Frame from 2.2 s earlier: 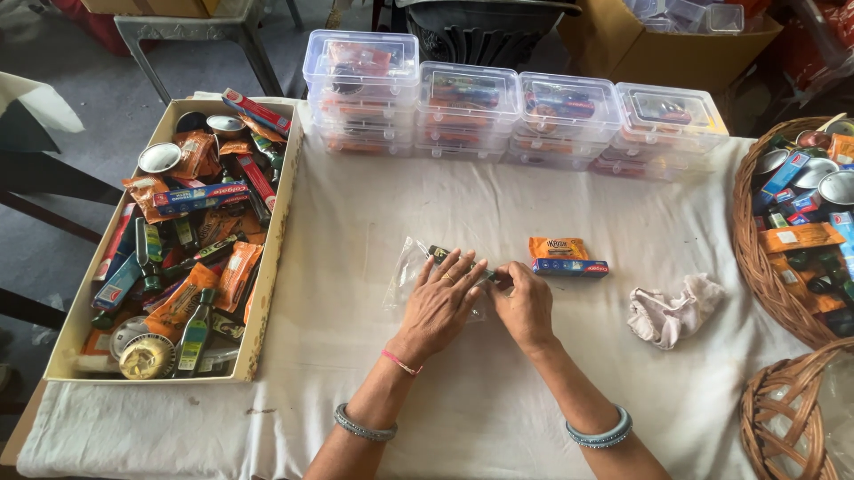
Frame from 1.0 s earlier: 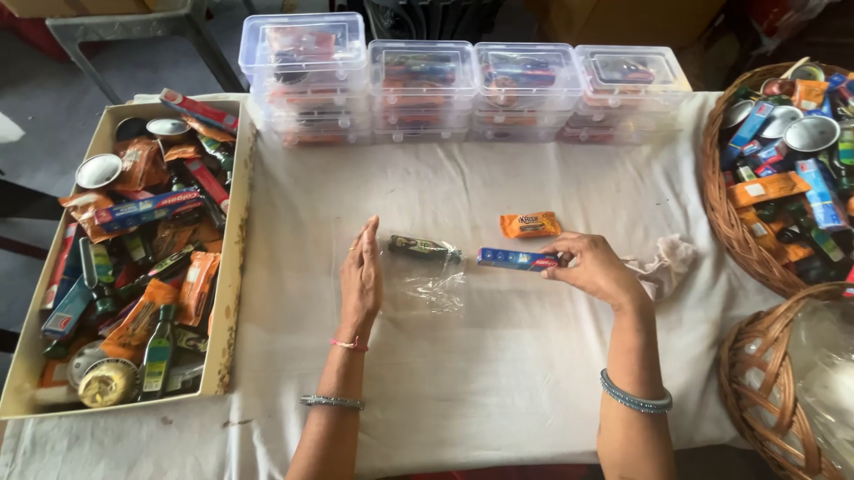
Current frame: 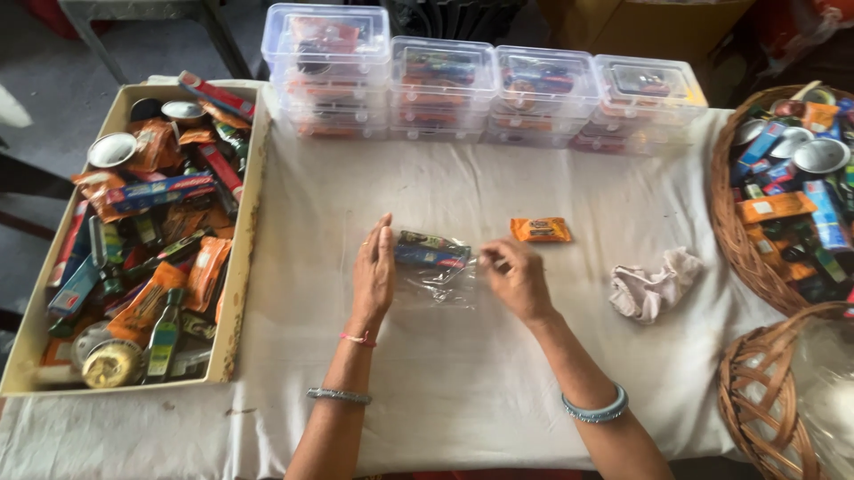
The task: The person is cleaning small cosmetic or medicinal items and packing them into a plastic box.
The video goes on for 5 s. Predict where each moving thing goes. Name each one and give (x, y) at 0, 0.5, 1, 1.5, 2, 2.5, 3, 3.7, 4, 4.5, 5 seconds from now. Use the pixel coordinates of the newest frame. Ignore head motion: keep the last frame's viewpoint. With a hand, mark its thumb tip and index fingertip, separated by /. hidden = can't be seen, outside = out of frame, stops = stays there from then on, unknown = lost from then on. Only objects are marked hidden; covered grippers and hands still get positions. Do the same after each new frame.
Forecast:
small dark green bottle: (432, 243) (432, 243) (432, 243) (432, 243) (432, 243) (432, 243) (405, 236) (406, 241) (405, 250) (373, 232) (373, 232)
blue toothpaste carton: (431, 256) (431, 256) (431, 256) (431, 256) (431, 256) (431, 256) (408, 250) (405, 253) (411, 262) (379, 245) (379, 245)
orange soap packet: (540, 231) (537, 234) (487, 280) (424, 285) (424, 285) (424, 285) (425, 281) (402, 274) (394, 271) (382, 267) (382, 267)
clear plastic pouch: (435, 269) (435, 269) (435, 269) (430, 270) (431, 272) (427, 273) (410, 268) (406, 269) (405, 274) (379, 250) (379, 250)
left hand: (387, 231)/(389, 215) (381, 230)/(384, 215) (380, 230)/(383, 215) (378, 229)/(383, 216) (380, 230)/(384, 217) (420, 252)/(409, 222) (425, 253)/(410, 222) (435, 258)/(421, 220) (469, 290)/(464, 252) (463, 265)/(448, 241) (464, 263)/(460, 247)
right hand: (479, 263)/(478, 250) (550, 248)/(544, 222) (503, 290)/(495, 273) (473, 291)/(470, 279) (483, 269)/(476, 265) (472, 255)/(458, 243) (464, 260)/(451, 249) (490, 244)/(488, 234) (481, 275)/(486, 258) (584, 377)/(582, 359) (719, 450)/(708, 451)

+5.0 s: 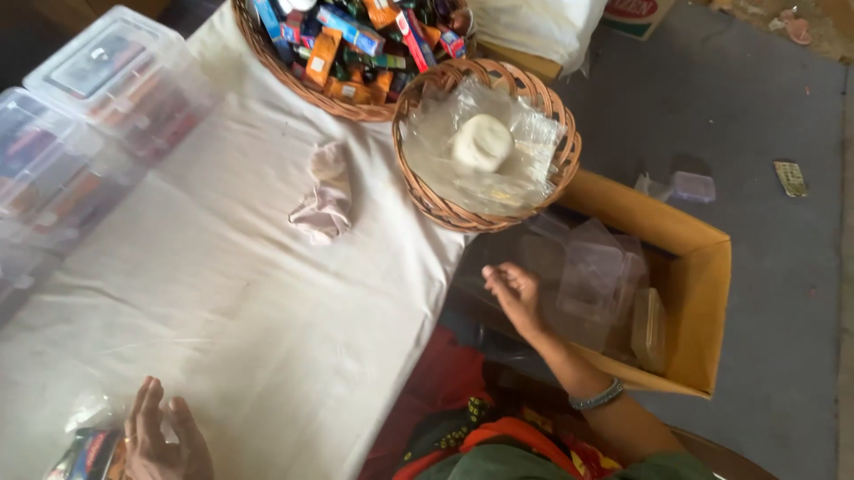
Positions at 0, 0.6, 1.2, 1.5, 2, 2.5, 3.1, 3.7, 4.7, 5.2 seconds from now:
pale pink wiping cloth: (322, 196) (322, 196) (322, 196) (322, 196) (322, 196) (322, 196) (330, 210) (329, 200) (180, 350) (180, 306)
clear plastic box with hinged lid: (591, 280) (591, 280) (592, 284) (589, 293) (561, 305) (556, 316) (228, 373) (228, 373) (208, 343) (222, 333)
left hand: (176, 399)/(158, 389) (193, 401)/(181, 386) (199, 401)/(188, 390) (201, 404)/(190, 387) (190, 416)/(178, 400) (170, 445)/(158, 430) (102, 457)/(102, 410) (165, 414)/(119, 399) (196, 393)/(114, 379) (254, 395)/(115, 379)
right hand: (486, 274)/(484, 279) (547, 258)/(566, 231) (596, 290)/(624, 286) (574, 297)/(617, 283) (556, 331)/(577, 298) (578, 286)/(574, 273) (301, 237)/(293, 210) (322, 229)/(307, 219) (208, 392)/(173, 376) (178, 370)/(152, 333)

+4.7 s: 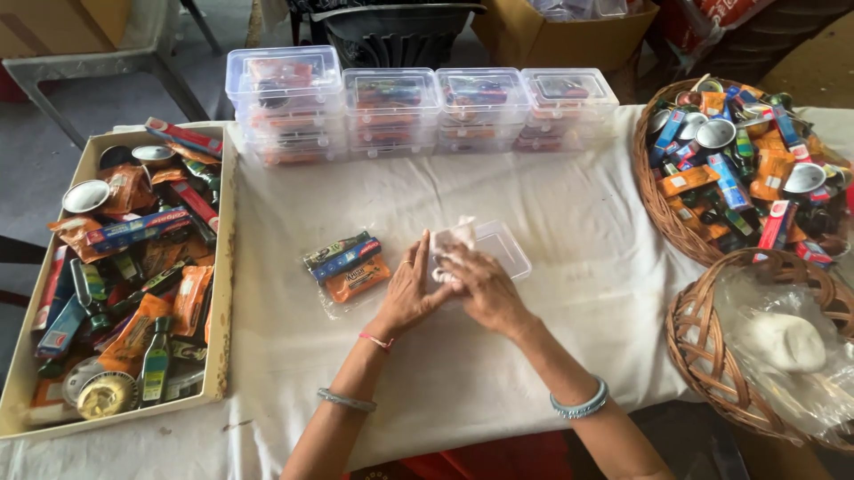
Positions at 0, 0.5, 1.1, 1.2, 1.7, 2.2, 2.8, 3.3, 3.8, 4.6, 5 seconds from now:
pale pink wiping cloth: (454, 248) (473, 226) (490, 222) (499, 225) (444, 284) (488, 216) (528, 221) (522, 210) (520, 208) (555, 225) (461, 211)
clear plastic box with hinged lid: (478, 259) (484, 262) (473, 264) (471, 263) (479, 259) (468, 264) (475, 254) (486, 242) (480, 244) (465, 243) (462, 276)
left hand: (454, 278)/(422, 230) (465, 313)/(427, 230) (460, 316)/(420, 233) (458, 316)/(420, 231) (450, 305)/(418, 233) (456, 316)/(417, 231) (470, 309)/(432, 237) (491, 292)/(454, 231) (465, 253)/(460, 234) (394, 219)/(411, 207) (404, 223)/(426, 215)
right hand: (451, 284)/(446, 257) (445, 257)/(455, 225) (480, 250)/(476, 227) (491, 253)/(488, 230) (441, 315)/(434, 289) (470, 235)/(472, 217) (533, 218)/(523, 223) (530, 214)/(521, 209) (526, 217)/(524, 200) (553, 213)/(557, 209) (456, 218)/(467, 192)

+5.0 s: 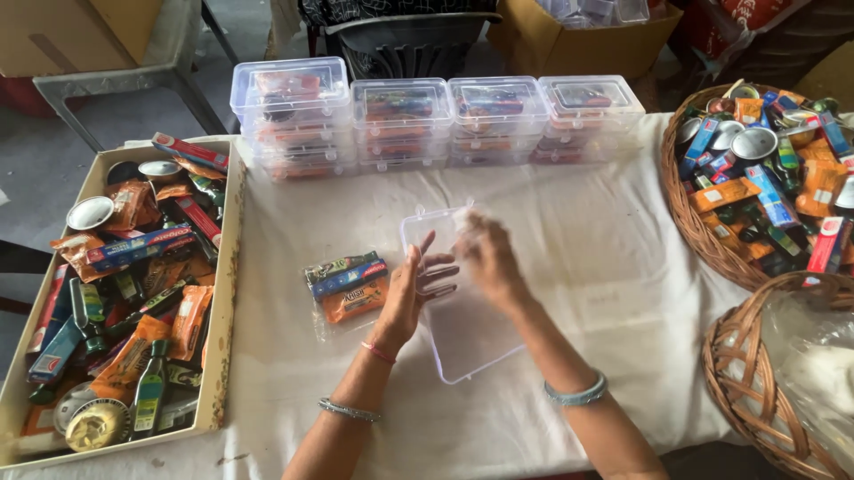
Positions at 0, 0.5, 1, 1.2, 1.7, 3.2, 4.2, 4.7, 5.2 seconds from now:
pale pink wiping cloth: (470, 229) (503, 221) (432, 259) (438, 276) (446, 249) (459, 253) hidden hidden hidden
clear plastic box with hinged lid: (470, 300) (484, 303) (486, 299) (473, 285) (488, 294) (465, 237) (484, 253) (480, 245) (495, 253)
left hand: (407, 245)/(432, 234) (420, 256)/(449, 235) (413, 256)/(445, 232) (398, 251)/(421, 224) (440, 268)/(455, 254) (438, 267)/(447, 244) (460, 289)/(461, 249) (458, 288)/(454, 248) (469, 291)/(468, 252)
right hand: (463, 238)/(475, 210) (509, 236)/(506, 210) (443, 288)/(428, 267) (461, 289)/(440, 280) (461, 275)/(449, 249) (462, 277)/(441, 262) (479, 265)/(484, 246) (451, 319)/(446, 315) (448, 295)/(455, 267)

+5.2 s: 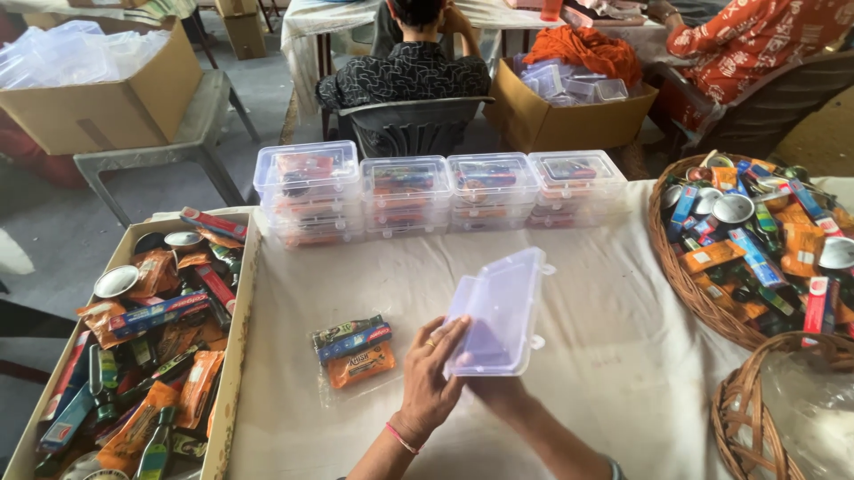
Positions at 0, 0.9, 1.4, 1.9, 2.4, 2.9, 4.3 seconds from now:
pale pink wiping cloth: hidden (450, 365) (523, 289) (510, 303) (504, 282) (512, 281) (471, 319)
clear plastic box with hinged lid: (496, 317) (464, 299) (445, 310) (415, 300) (446, 301) (453, 307) (433, 301)
left hand: (473, 355)/(471, 316) (442, 343)/(441, 308) (396, 307)/(417, 297) (371, 300)/(388, 293) (439, 329)/(443, 316) (434, 326)/(439, 312) (421, 334)/(436, 322)
right hand: (453, 357)/(459, 330) (456, 364)/(447, 349) (534, 298)/(532, 280) (510, 307)/(495, 289) (506, 308)/(495, 286) (513, 316)/(497, 291) (483, 342)/(464, 318)

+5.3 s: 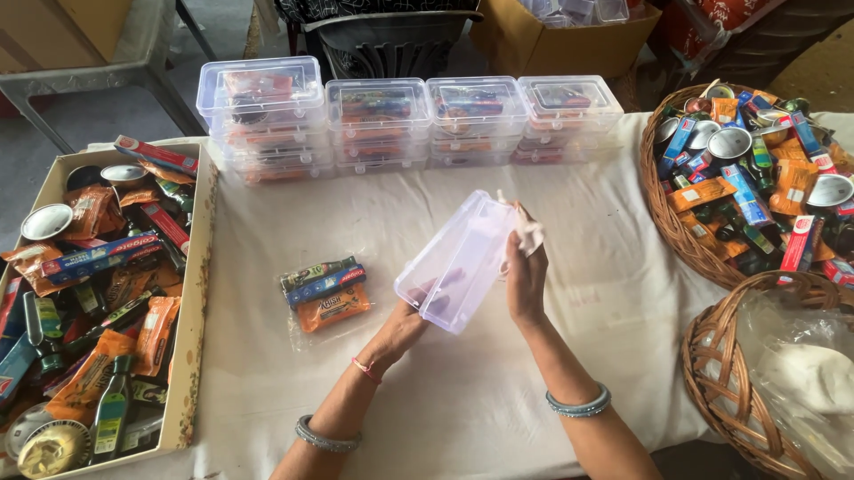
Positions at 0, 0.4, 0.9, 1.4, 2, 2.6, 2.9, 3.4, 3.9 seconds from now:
pale pink wiping cloth: (524, 235) (477, 263) (482, 261) (429, 291) (433, 289) (464, 275) (437, 299) (415, 311) (497, 240)
clear plastic box with hinged lid: (458, 261) (443, 253) (415, 231) (440, 266) (443, 261) (457, 258) (431, 243) (429, 248) (412, 254)
left hand: (448, 301)/(457, 277) (422, 275)/(423, 261) (374, 253)/(375, 232) (393, 260)/(400, 236) (404, 263)/(418, 257) (440, 288)/(435, 256) (401, 267)/(410, 243) (393, 264)/(404, 241) (352, 251)/(385, 238)
right hand: (511, 239)/(516, 207) (480, 256)/(455, 243) (482, 261)/(494, 233) (428, 302)/(433, 267) (440, 296)/(435, 265) (465, 277)/(466, 251) (446, 290)/(445, 275) (422, 323)/(403, 307) (510, 241)/(499, 227)

